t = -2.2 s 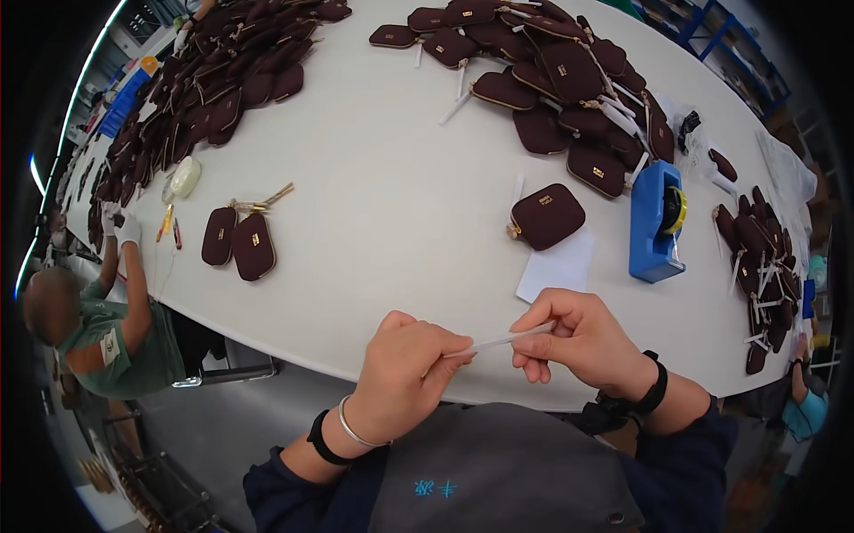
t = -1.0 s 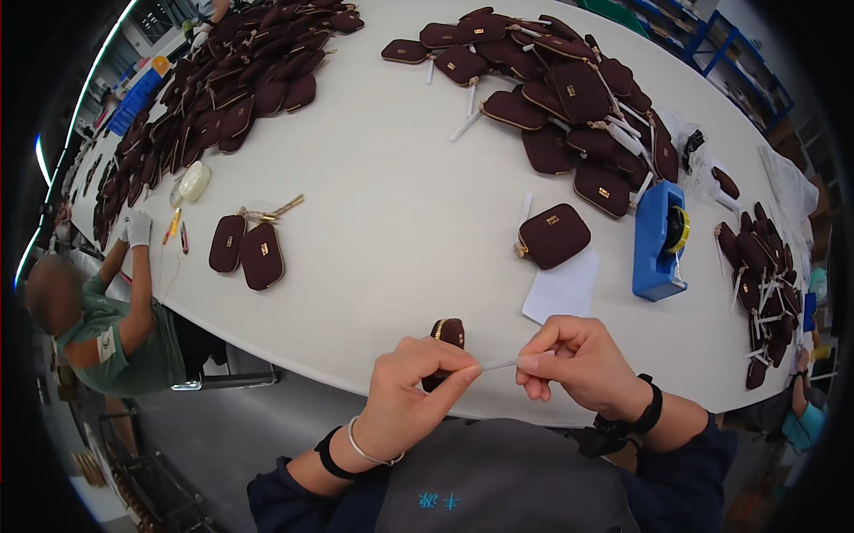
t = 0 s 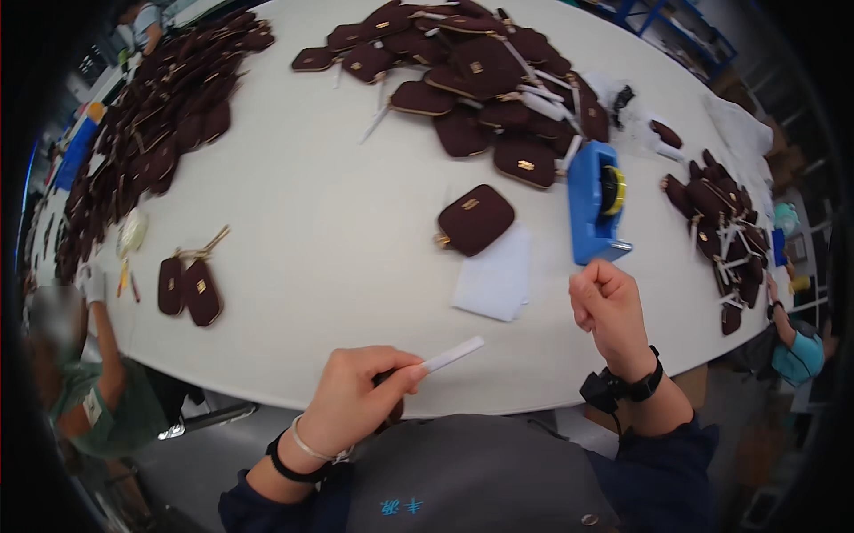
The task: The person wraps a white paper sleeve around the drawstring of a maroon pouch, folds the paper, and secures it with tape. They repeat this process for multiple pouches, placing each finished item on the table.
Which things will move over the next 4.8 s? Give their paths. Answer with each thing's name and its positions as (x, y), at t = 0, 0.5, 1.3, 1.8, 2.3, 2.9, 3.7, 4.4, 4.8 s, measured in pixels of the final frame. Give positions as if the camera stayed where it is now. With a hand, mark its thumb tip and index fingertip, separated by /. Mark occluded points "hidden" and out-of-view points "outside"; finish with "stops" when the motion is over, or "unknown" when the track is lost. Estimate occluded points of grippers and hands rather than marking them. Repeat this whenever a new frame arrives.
maroon zip pouch: (390, 404) (406, 394) (410, 388) (413, 399) (412, 400) hidden hidden (455, 365) (476, 69)
white paper sleeve: (451, 354) (465, 351) (478, 344) (495, 334) (505, 330) (487, 334) (492, 347) (525, 268) hidden
piece of clear tape: hidden (615, 246) (579, 283) (490, 334) (488, 338) (485, 333) hidden hidden hidden
left hand: (421, 371)/(423, 376) (435, 363)/(434, 369) (449, 355)/(449, 362) (477, 340)/(470, 351) (479, 341)/(472, 350) (475, 343)/(470, 343) (472, 353)/(472, 350) (506, 295)/(503, 278) (271, 257)/(259, 244)
right hand: (580, 282)/(575, 294) (626, 243)/(621, 244) (587, 283)/(586, 289) (511, 330)/(494, 329) (495, 336)/(489, 328) (499, 350)/(497, 332) (489, 360)/(491, 336) (453, 346)/(449, 304) (518, 69)/(503, 61)

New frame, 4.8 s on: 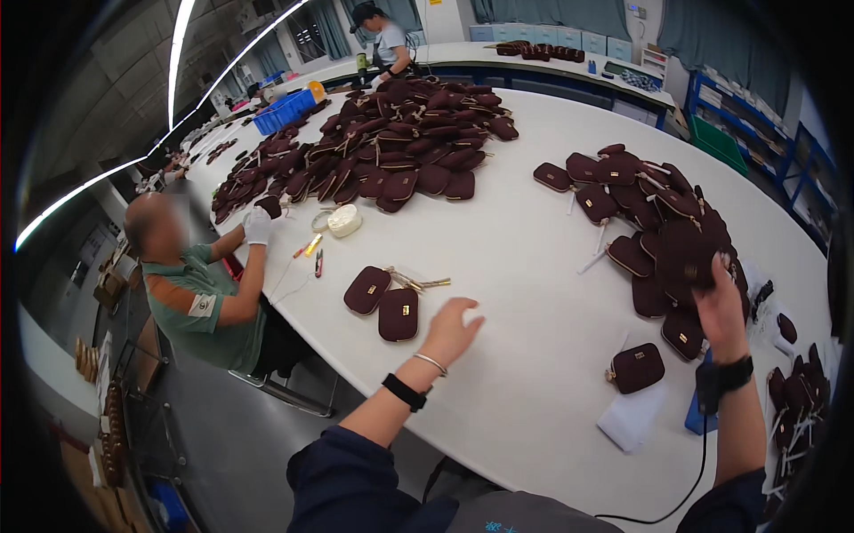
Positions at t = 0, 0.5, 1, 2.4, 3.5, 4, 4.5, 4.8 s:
maroon zip pouch: (398, 314) (418, 320) (533, 409) (548, 448) (548, 448) (528, 449) (539, 462) (543, 463)
white paper sleeve: hidden hidden (626, 416) (599, 440) (599, 430) (631, 420) (630, 432) (625, 434)
left hand: (482, 320)/(476, 305) (423, 309)/(415, 293) (525, 388)/(525, 372) (581, 418)/(589, 402) (581, 399)/(579, 387) (560, 421)/(556, 414) (574, 437)/(575, 432) (577, 442)/(582, 433)
right hand: (711, 267)/(703, 254) (711, 338)/(704, 378) (628, 431)/(637, 411) (605, 464)/(637, 390) (609, 438)/(608, 425) (635, 427)/(631, 423) (642, 426)/(635, 424) (633, 433)/(627, 428)

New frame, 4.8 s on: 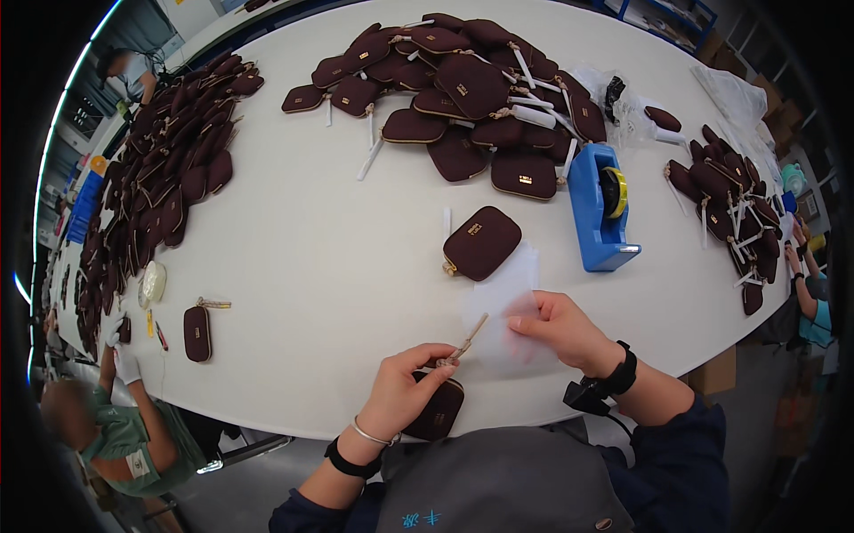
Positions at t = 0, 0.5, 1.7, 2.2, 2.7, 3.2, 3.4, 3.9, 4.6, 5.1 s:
white paper sleeve: (504, 328) (489, 357) (495, 382) (496, 388) (482, 376) (487, 369) (486, 371) (489, 365) (491, 372) (492, 377)
left hand: (453, 369)/(453, 354) (459, 382)/(452, 354) (445, 385)/(449, 382) (449, 385)/(453, 382) (436, 375)/(438, 369) (443, 376)/(438, 359) (444, 376)/(439, 345) (455, 366)/(449, 346) (463, 378)/(461, 351) (469, 375)/(467, 362)
right hand: (513, 323)/(504, 319) (501, 363)/(486, 348) (493, 373)/(491, 369) (489, 374)/(491, 376) (487, 372)/(490, 363) (476, 362)/(475, 363) (479, 362)/(476, 362) (483, 355)/(480, 353) (487, 362)/(487, 363) (487, 367)/(488, 371)

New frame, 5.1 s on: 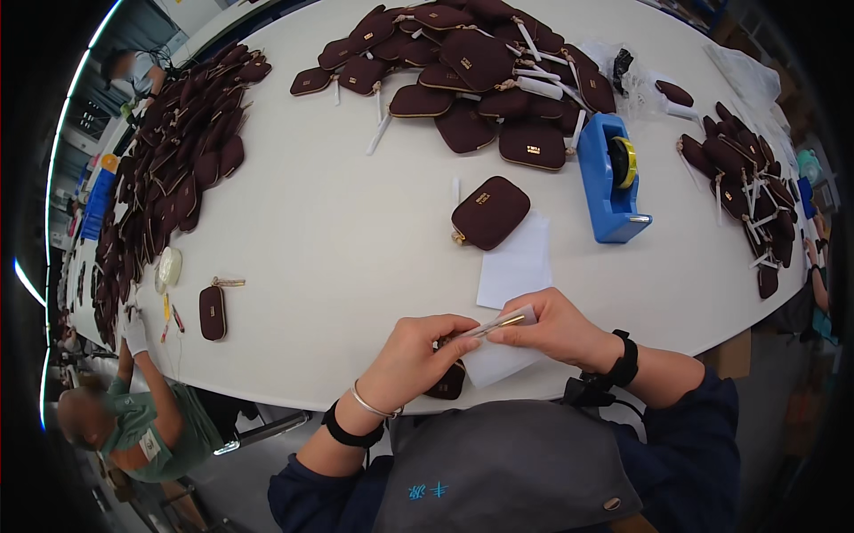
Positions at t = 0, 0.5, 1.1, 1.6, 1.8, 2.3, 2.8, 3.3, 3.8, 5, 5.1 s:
maroon zip pouch: (446, 380) (437, 380) (441, 377) (440, 382) (445, 379) (431, 369) (416, 359) (400, 346) hidden hidden hidden
white paper sleeve: (499, 346) (494, 346) (493, 330) (486, 311) (495, 313) (491, 296) (472, 332) (471, 325) (472, 332) (475, 339) (478, 339)
left hand: (476, 344)/(474, 331) (467, 334)/(467, 335) (467, 333)/(473, 339) (479, 331)/(473, 332) (473, 332)/(471, 328) (466, 332)/(461, 329) (454, 349)/(445, 337) (436, 352)/(434, 346) (435, 356)/(432, 348) (451, 359)/(449, 361) (451, 359)/(450, 361)
right hand: (494, 336)/(496, 341) (527, 305)/(512, 282) (500, 337)/(502, 329) (502, 322)/(510, 316) (499, 315)/(503, 309) (504, 310)/(509, 307) (489, 335)/(481, 328) (478, 334)/(471, 330) (477, 340)/(472, 329) (655, 202)/(652, 212) (653, 206)/(650, 212)

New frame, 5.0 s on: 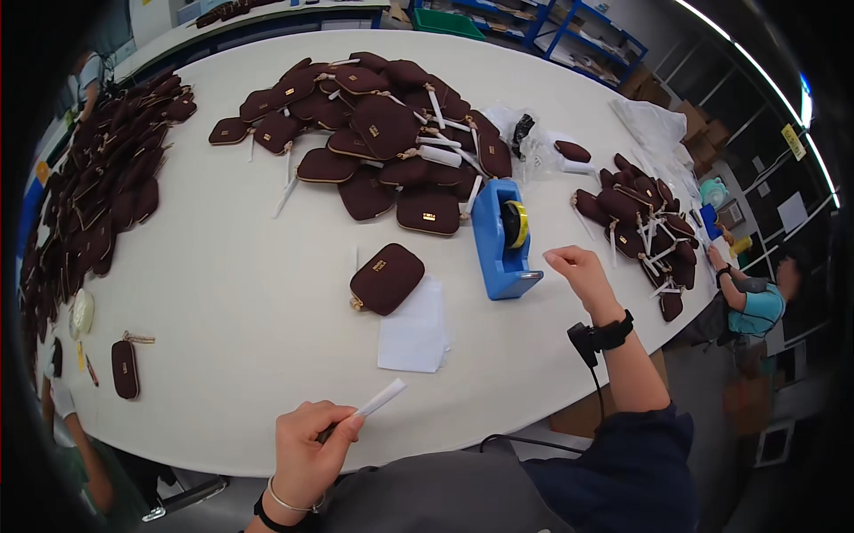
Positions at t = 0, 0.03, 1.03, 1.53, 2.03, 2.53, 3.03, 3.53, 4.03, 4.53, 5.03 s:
maroon zip pouch: hidden hidden hidden hidden hidden (317, 418) (320, 405) (348, 396) (372, 387) (393, 378) (398, 225)
white paper sleeve: (380, 398) (383, 398) (388, 389) (409, 372) (410, 378) (410, 391) (416, 396) (410, 390) (434, 368) (403, 281) (387, 185)
piece of clear tape: hidden hidden (486, 332) (404, 378) (399, 384) (401, 382) hidden hidden hidden hidden hidden
left hand: (360, 418)/(359, 420) (360, 418)/(359, 420) (368, 408)/(367, 410) (386, 391)/(383, 394) (392, 393)/(386, 396) (398, 405)/(391, 404) (393, 409)/(391, 406) (387, 404)/(383, 404) (401, 398)/(399, 388) (249, 344)/(235, 330) (146, 359)/(117, 341)
right hand: (547, 256)/(544, 265) (545, 260)/(542, 266) (498, 325)/(502, 331) (429, 378)/(408, 386) (415, 382)/(403, 377) (413, 387)/(404, 371) (423, 423)/(420, 410) (408, 407)/(400, 388) (379, 422)/(360, 390) (363, 342)/(360, 336) (443, 229)/(447, 260)

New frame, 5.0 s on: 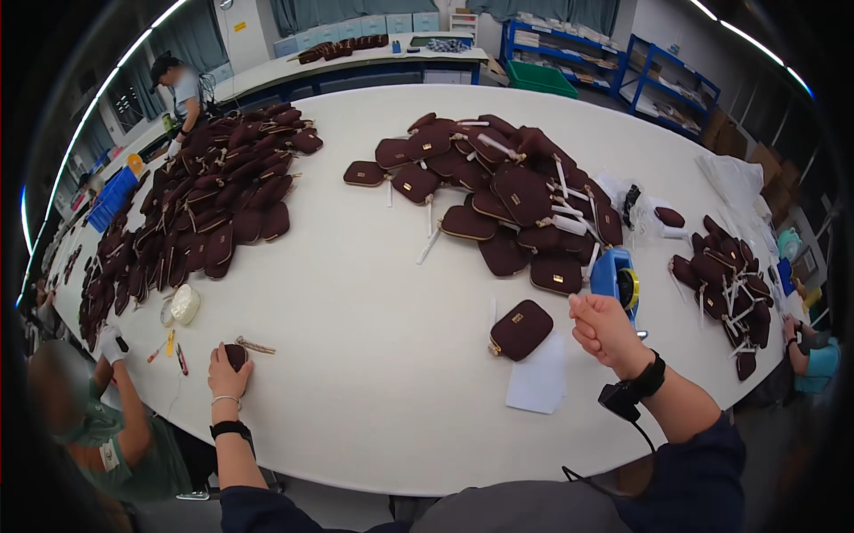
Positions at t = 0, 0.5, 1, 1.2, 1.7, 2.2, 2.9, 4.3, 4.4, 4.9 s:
maroon zip pouch: (530, 284) (540, 151) stops
maroon zip pouch: (233, 360) (349, 434) (369, 449) (381, 458) (429, 473) (449, 458) stops
maroon zip pouch: (522, 329) (522, 329) (522, 329) (522, 329) (522, 329) (522, 329) (522, 329) (525, 326) (524, 324) (531, 345)
white paper sleeve: (525, 249) (514, 167) stops
white paper sheet: (536, 376) (537, 380) (533, 381) (537, 380) (533, 379) (538, 381) (539, 380) (539, 368) (540, 365) (552, 366)
left hand: (252, 366)/(221, 342) (348, 425)/(314, 383) (363, 409)/(354, 406) (373, 412)/(371, 409) (431, 427)/(432, 420) (448, 418)/(443, 404) (514, 396)/(505, 382) (517, 354)/(514, 309) (517, 354)/(512, 307) (528, 372)/(511, 325)
right hand: (579, 292)/(580, 318) (549, 388)/(550, 369) (547, 390)/(547, 375) (550, 382)/(554, 373) (543, 408)/(544, 374) (553, 381)/(567, 378) (553, 368)/(566, 381) (551, 367)/(558, 379) (552, 367)/(558, 377) (561, 352)/(566, 349)

